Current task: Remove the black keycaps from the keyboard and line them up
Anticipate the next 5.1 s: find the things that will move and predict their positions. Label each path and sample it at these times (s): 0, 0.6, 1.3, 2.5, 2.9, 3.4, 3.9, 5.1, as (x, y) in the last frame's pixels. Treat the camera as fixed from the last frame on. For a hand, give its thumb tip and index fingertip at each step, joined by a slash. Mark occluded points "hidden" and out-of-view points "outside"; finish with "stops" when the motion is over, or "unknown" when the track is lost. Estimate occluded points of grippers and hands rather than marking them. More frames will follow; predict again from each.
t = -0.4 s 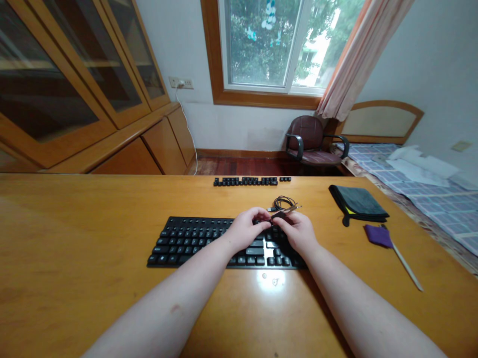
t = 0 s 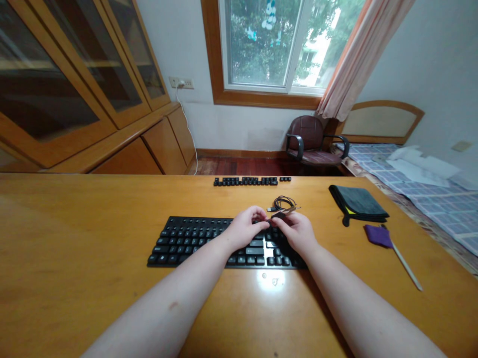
wire keycap puller: (282, 213) (284, 210) (281, 219) (292, 185) (291, 184) stops
black keycap: hidden (272, 225) (271, 224) (284, 186) stops
left hand: (268, 226)/(267, 220) (271, 227)/(275, 225) (273, 231)/(267, 220) (268, 220)/(271, 220) (269, 220)/(271, 221) (269, 221)/(272, 224) stops
right hand: (274, 220)/(272, 222) (278, 214)/(279, 215) (275, 227)/(273, 219) (287, 188)/(287, 186) (286, 186)/(286, 184) stops

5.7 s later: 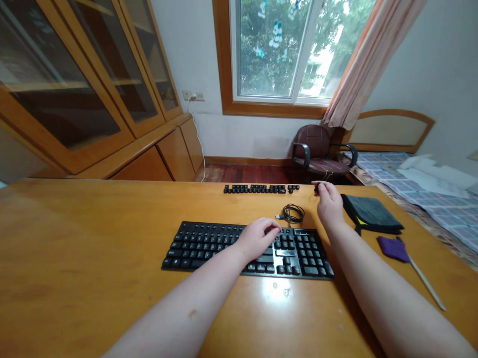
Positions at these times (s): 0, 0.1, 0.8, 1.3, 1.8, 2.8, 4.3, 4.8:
black keyboard: (249, 250) (249, 250) (249, 250) (241, 251) (237, 254) stops
wire keycap puller: (303, 195) (305, 196) (285, 215) (280, 230) (289, 219) (293, 217) (306, 203) (304, 194)
black keycap: hidden hidden hidden hidden hidden (276, 226) (303, 204) (299, 194)
left hand: (279, 230)/(282, 233) (279, 229)/(281, 232) (279, 244)/(275, 230) (277, 242)/(275, 239) (282, 238)/(279, 239) (280, 231)/(282, 227) (274, 216)/(273, 220) (274, 217)/(273, 220)

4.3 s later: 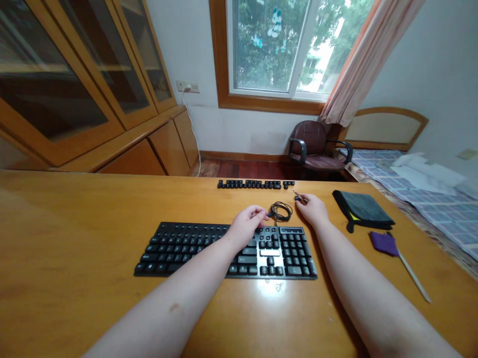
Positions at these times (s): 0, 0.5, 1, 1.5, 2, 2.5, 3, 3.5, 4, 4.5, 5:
wire keycap puller: (300, 198) (299, 189) stops
black keycap: (297, 199) (293, 189) (292, 189) stops
right hand: (297, 201)/(297, 198) (295, 190)/(295, 189) (295, 189)/(295, 188) (294, 189)/(294, 189) (294, 189)/(294, 188) (295, 189)/(295, 191) (293, 189)/(293, 190) stops

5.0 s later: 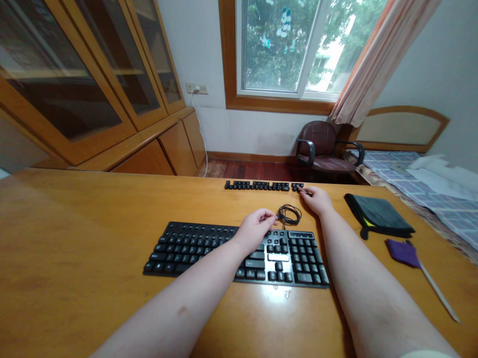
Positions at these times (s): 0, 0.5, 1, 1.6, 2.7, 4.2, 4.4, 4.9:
wire keycap puller: (308, 192) (310, 191) (314, 210) (289, 221) (303, 222) (293, 223) (291, 226) (312, 199)
black keycap: hidden hidden hidden hidden (281, 228) (282, 226) (282, 226) (308, 203)
left hand: (276, 218)/(276, 220) (275, 218)/(276, 220) (291, 249)/(291, 235) (288, 250)/(285, 237) (284, 234)/(286, 225) (280, 225)/(280, 220) (279, 225)/(278, 217) (280, 223)/(282, 221)
right hand: (301, 193)/(300, 191) (305, 191)/(304, 192) (310, 214)/(302, 211) (287, 227)/(286, 229) (294, 225)/(288, 224) (290, 228)/(283, 217) (285, 230)/(279, 223) (311, 202)/(311, 202)

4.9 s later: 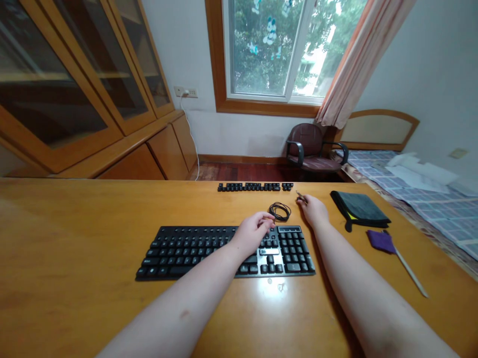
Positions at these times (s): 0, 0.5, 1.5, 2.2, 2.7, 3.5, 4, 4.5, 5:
wire keycap puller: (302, 198) (303, 188) stops
black keycap: (299, 202) (298, 191) (296, 190) stops
right hand: (301, 200)/(302, 200) (298, 190)/(298, 189) (297, 189)/(297, 185) (298, 190)/(299, 192) (298, 190)/(297, 192) (295, 191)/(294, 186) stops

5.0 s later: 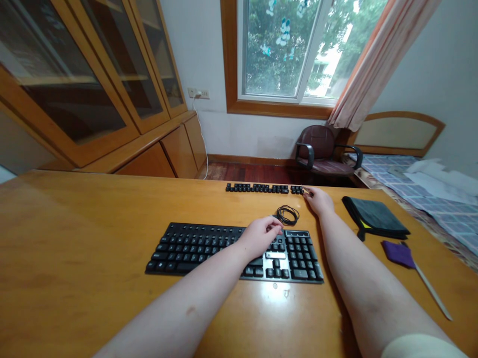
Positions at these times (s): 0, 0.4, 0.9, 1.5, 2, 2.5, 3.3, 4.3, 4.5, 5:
wire keycap puller: (308, 192) (313, 192) (358, 225) (320, 214) (307, 222) (296, 227) (302, 223) (313, 220) (315, 219) (325, 216)
left hand: (280, 228)/(283, 228) (277, 225)/(281, 226) (178, 224)/(179, 218) (225, 231)/(222, 220) (294, 245)/(290, 233) (298, 244)/(290, 233) (294, 243)/(290, 237) (296, 238)/(294, 231) (295, 236)/(295, 228) (298, 236)/(300, 225)
right hand: (304, 194)/(304, 188) (309, 193)/(307, 191) (355, 233)/(345, 226) (317, 218)/(310, 215) (307, 227)/(304, 221) (297, 231)/(292, 227) (301, 228)/(298, 227) (309, 223)/(307, 222) (311, 222)/(308, 222) (323, 218)/(320, 219)

